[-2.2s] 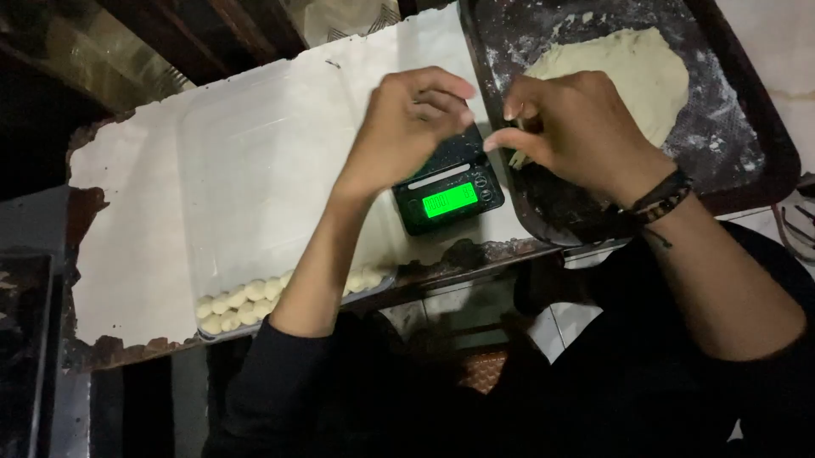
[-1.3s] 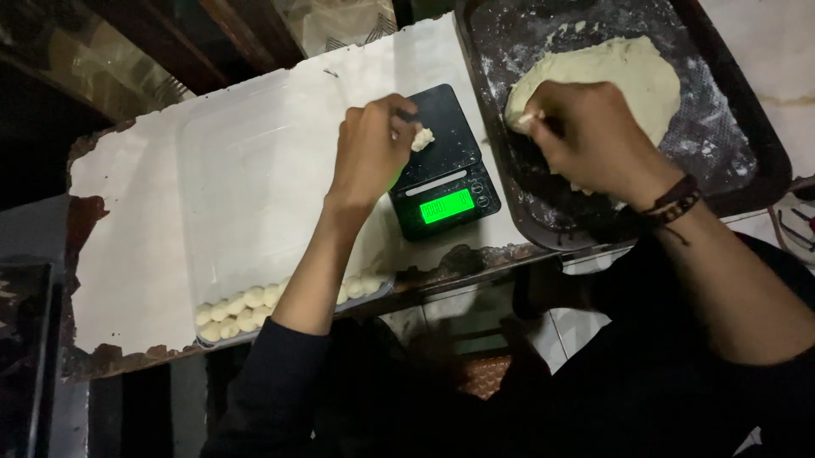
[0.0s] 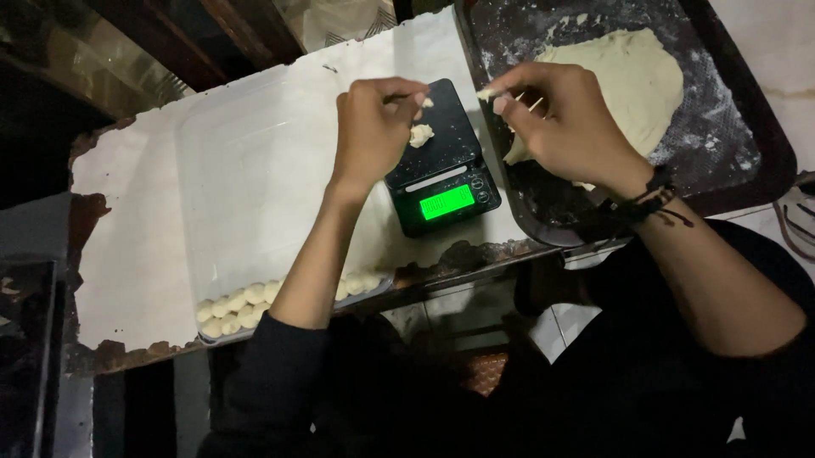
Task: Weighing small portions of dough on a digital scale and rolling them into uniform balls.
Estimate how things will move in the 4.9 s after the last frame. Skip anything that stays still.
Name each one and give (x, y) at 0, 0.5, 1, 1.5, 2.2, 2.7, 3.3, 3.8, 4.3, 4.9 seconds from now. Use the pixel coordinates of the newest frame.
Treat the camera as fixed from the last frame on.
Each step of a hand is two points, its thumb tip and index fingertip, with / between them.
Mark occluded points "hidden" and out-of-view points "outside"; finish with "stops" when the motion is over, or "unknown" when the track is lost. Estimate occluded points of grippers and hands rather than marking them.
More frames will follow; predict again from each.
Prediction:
left hand: (422, 95)/(430, 92) (414, 124)/(413, 105) (493, 97)/(481, 96) (423, 105)/(434, 97) (416, 92)/(407, 72) (470, 83)/(459, 79) (524, 97)/(508, 81) (507, 94)/(516, 63) (441, 66)/(462, 65) (419, 119)/(423, 117)
right hand: (498, 98)/(486, 96) (490, 97)/(494, 112) (487, 100)/(476, 114) (531, 130)/(517, 126) (531, 149)/(513, 143) (540, 81)/(545, 86) (508, 104)/(503, 111) (520, 119)/(519, 71) (512, 98)/(511, 92) (503, 88)/(500, 81)

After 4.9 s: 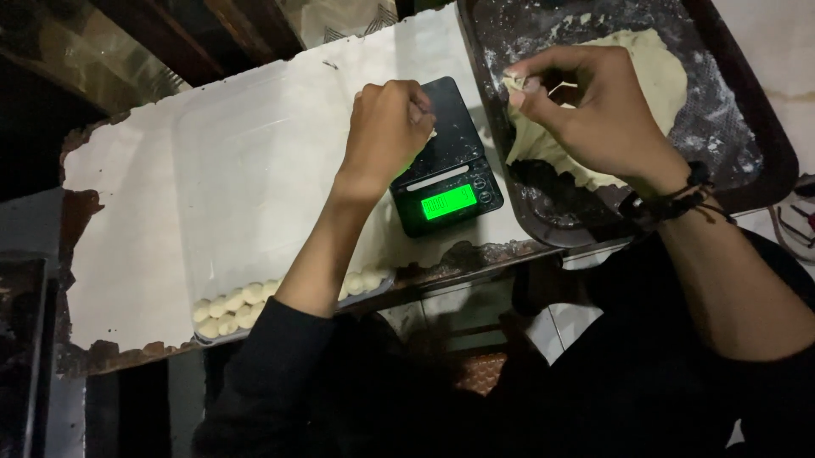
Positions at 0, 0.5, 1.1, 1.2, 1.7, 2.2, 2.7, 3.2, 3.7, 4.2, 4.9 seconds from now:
small dough portion: (430, 132) (430, 132) (430, 132) (430, 132) (430, 132) (430, 132) (426, 130) (466, 102) (374, 151) hidden hidden
left hand: (422, 118)/(426, 116) (454, 64)/(455, 83) (516, 96)/(518, 82) (513, 95)/(520, 83) (515, 72)/(512, 63) (422, 103)/(420, 109) (415, 144)/(430, 129) (454, 110)/(473, 86) (318, 101)/(355, 57) (418, 102)/(470, 45) (384, 147)/(437, 99)
right hand: (511, 88)/(508, 80) (520, 89)/(511, 77) (507, 102)/(526, 56) (506, 98)/(520, 71) (540, 77)/(532, 77) (586, 107)/(571, 96) (570, 79)/(583, 53) (483, 55)/(459, 7) (456, 158)/(404, 55) (359, 348)/(293, 218) (342, 362)/(288, 231)

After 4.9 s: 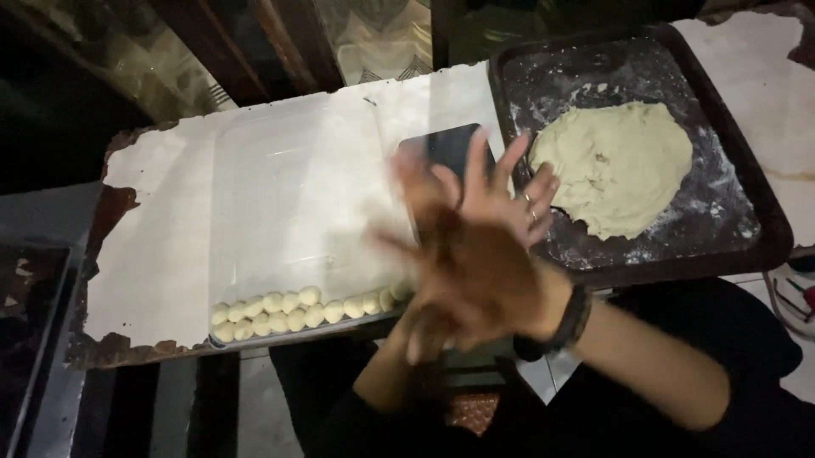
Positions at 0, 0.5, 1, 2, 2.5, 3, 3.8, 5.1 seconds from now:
small dough portion: hidden (447, 158) (443, 162) (437, 171) (422, 157) hidden hidden hidden
left hand: (426, 169)/(483, 132) (477, 129)/(463, 107) (463, 112)/(452, 91) (463, 172)/(448, 144) (431, 160)/(436, 152) (332, 277)/(340, 273) (339, 253)/(344, 234) (543, 168)/(544, 156)
right hand: (392, 352)/(375, 225) (498, 186)/(485, 74) (654, 99)/(625, 37) (582, 77)/(569, 88) (573, 88)/(574, 90) (542, 105)/(554, 114) (576, 136)/(596, 106) (624, 104)/(618, 107)

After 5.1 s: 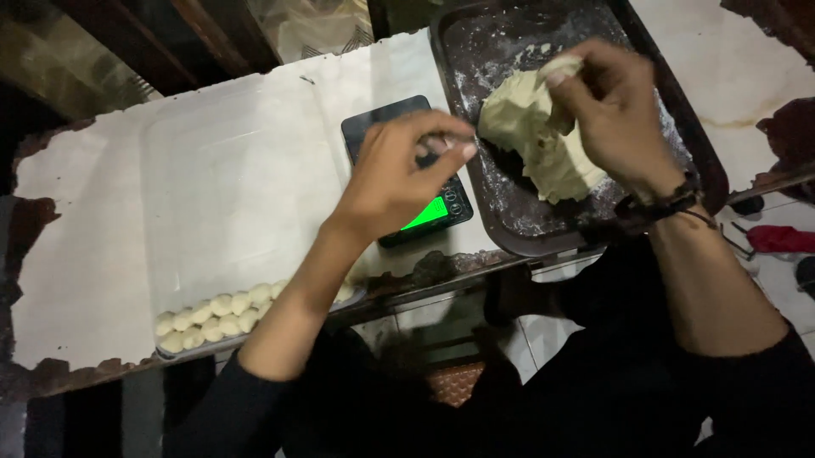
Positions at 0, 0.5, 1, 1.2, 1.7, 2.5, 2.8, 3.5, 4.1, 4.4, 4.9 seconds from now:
small dough portion: (560, 69) (434, 107) (391, 139) (391, 141) stops
left hand: (470, 147)/(474, 134) (468, 114)/(475, 95) (420, 145)/(398, 124) (414, 142)/(395, 126) (403, 126)/(392, 128) (481, 86)/(479, 118) (476, 105)/(462, 102) (391, 143)/(387, 142) (397, 136)/(396, 143) (460, 103)/(451, 122) (518, 122)/(511, 117)
right hand: (551, 74)/(545, 78) (460, 159)/(447, 103) (493, 151)/(491, 149) (507, 179)/(473, 153) (497, 151)/(501, 153) (490, 114)/(494, 101) (472, 141)/(459, 88) (506, 187)/(471, 151) (495, 148)/(504, 160) (503, 132)/(510, 138) (496, 119)/(495, 129)

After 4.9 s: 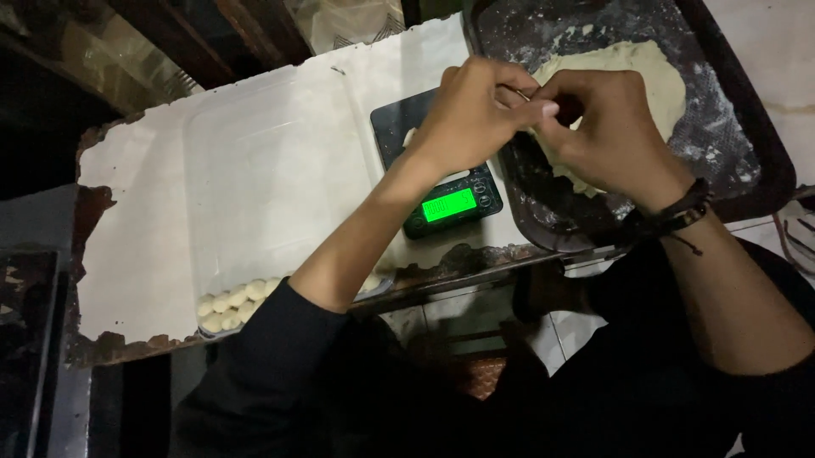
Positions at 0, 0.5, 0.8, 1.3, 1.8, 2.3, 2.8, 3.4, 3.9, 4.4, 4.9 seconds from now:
left hand: (554, 108)/(547, 103) (511, 88)/(508, 78) (478, 76)/(484, 69) (421, 121)/(430, 110) (426, 102)/(432, 88) (537, 119)/(557, 104) (501, 91)/(503, 85) (490, 113)/(489, 108) (429, 118)/(426, 128) (437, 107)/(437, 98) (536, 118)/(532, 124)
right hand: (530, 105)/(529, 116) (537, 135)/(540, 78) (550, 136)/(521, 128) (528, 143)/(530, 147) (528, 116)/(534, 126) (536, 86)/(533, 83) (512, 124)/(505, 80) (515, 120)/(476, 110) (532, 161)/(528, 152) (527, 149)/(529, 142) (528, 119)/(521, 123)

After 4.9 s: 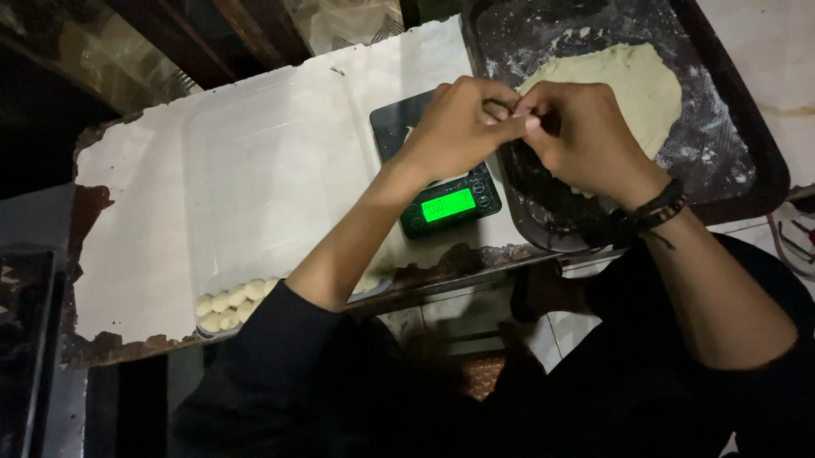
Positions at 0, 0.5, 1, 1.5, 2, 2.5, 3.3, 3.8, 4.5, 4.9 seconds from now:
left hand: (534, 119)/(530, 125) (490, 102)/(486, 96) (424, 126)/(425, 123) (420, 120)/(420, 110) (444, 102)/(442, 96) (465, 92)/(460, 84) (497, 100)/(501, 105) (419, 96)/(431, 102) (456, 93)/(453, 83) (525, 111)/(514, 99)
right hand: (526, 120)/(519, 124) (518, 127)/(522, 91) (525, 161)/(527, 157) (528, 148)/(536, 156) (539, 143)/(538, 161) (542, 121)/(532, 118) (501, 134)/(512, 57) (558, 155)/(517, 138) (520, 131)/(517, 134) (508, 114)/(512, 120)

